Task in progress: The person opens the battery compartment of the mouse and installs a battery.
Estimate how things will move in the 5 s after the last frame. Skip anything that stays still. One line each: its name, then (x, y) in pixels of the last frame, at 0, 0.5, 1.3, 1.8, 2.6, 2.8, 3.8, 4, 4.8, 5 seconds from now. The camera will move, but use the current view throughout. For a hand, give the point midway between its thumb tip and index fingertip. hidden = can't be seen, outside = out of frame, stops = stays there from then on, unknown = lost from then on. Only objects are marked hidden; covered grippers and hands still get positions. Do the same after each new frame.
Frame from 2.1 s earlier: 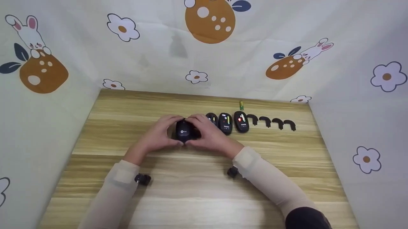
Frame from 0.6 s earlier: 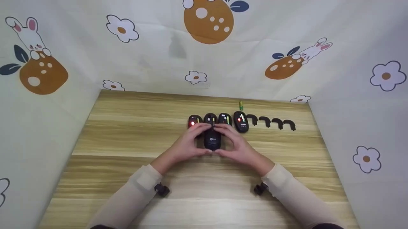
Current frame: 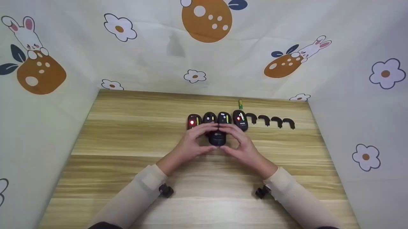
black wireless mouse: (217, 137) (218, 136) (220, 136) (219, 136) (218, 142) (218, 143) (218, 146) stops

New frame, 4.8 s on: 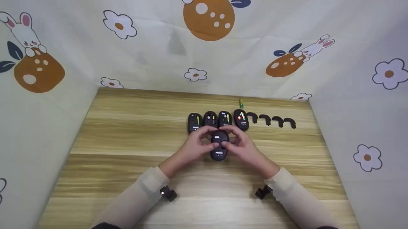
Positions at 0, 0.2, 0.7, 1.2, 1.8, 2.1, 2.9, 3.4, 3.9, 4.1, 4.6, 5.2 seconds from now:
black battery cover: (221, 134) (221, 133) (226, 128) (231, 125) (250, 122) (260, 120) (279, 120) (294, 120) (301, 119) stops
right hand: (219, 138) (219, 137) (224, 132) (230, 127) (249, 124) (259, 123) (278, 123) (293, 121) (301, 120) stops

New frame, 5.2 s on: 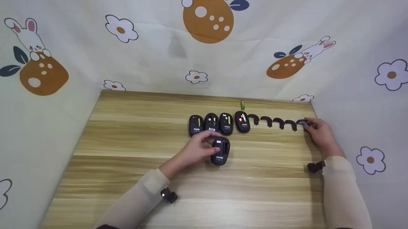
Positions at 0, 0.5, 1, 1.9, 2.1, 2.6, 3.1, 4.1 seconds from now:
right hand: (303, 124) (303, 125) (303, 124) (277, 111) (269, 109) (252, 105) (242, 103) (239, 107)

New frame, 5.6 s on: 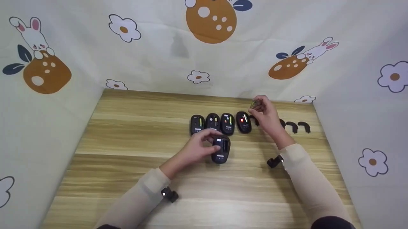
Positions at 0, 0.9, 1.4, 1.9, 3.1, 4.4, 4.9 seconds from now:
green and yellow battery: (252, 106) (243, 117) (235, 127) (228, 136) (226, 143) (227, 144) (223, 138)
left hand: (218, 144) (218, 144) (218, 143) (218, 142) (219, 142) (220, 141) (215, 135)
right hand: (248, 107) (239, 120) (231, 130) (226, 138) (223, 143) (223, 139) (219, 145)

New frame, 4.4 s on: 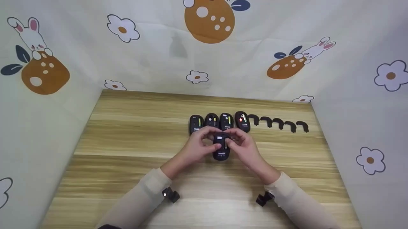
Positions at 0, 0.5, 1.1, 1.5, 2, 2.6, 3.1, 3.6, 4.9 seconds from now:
black wireless mouse: (221, 146) (218, 142) (215, 138) (210, 137) (203, 136) (192, 132) (185, 127) (180, 124) (178, 127)
green and yellow battery: (226, 143) (222, 137) (219, 133) (213, 133) (207, 131) (196, 127) (188, 122) (184, 120) (181, 123)
left hand: (219, 141) (214, 135) (210, 134) (204, 139) (198, 138) (187, 134) (179, 129) (176, 127) (174, 130)
right hand: (222, 139) (218, 145) (214, 140) (211, 140) (204, 138) (193, 134) (185, 129) (180, 127) (178, 130)

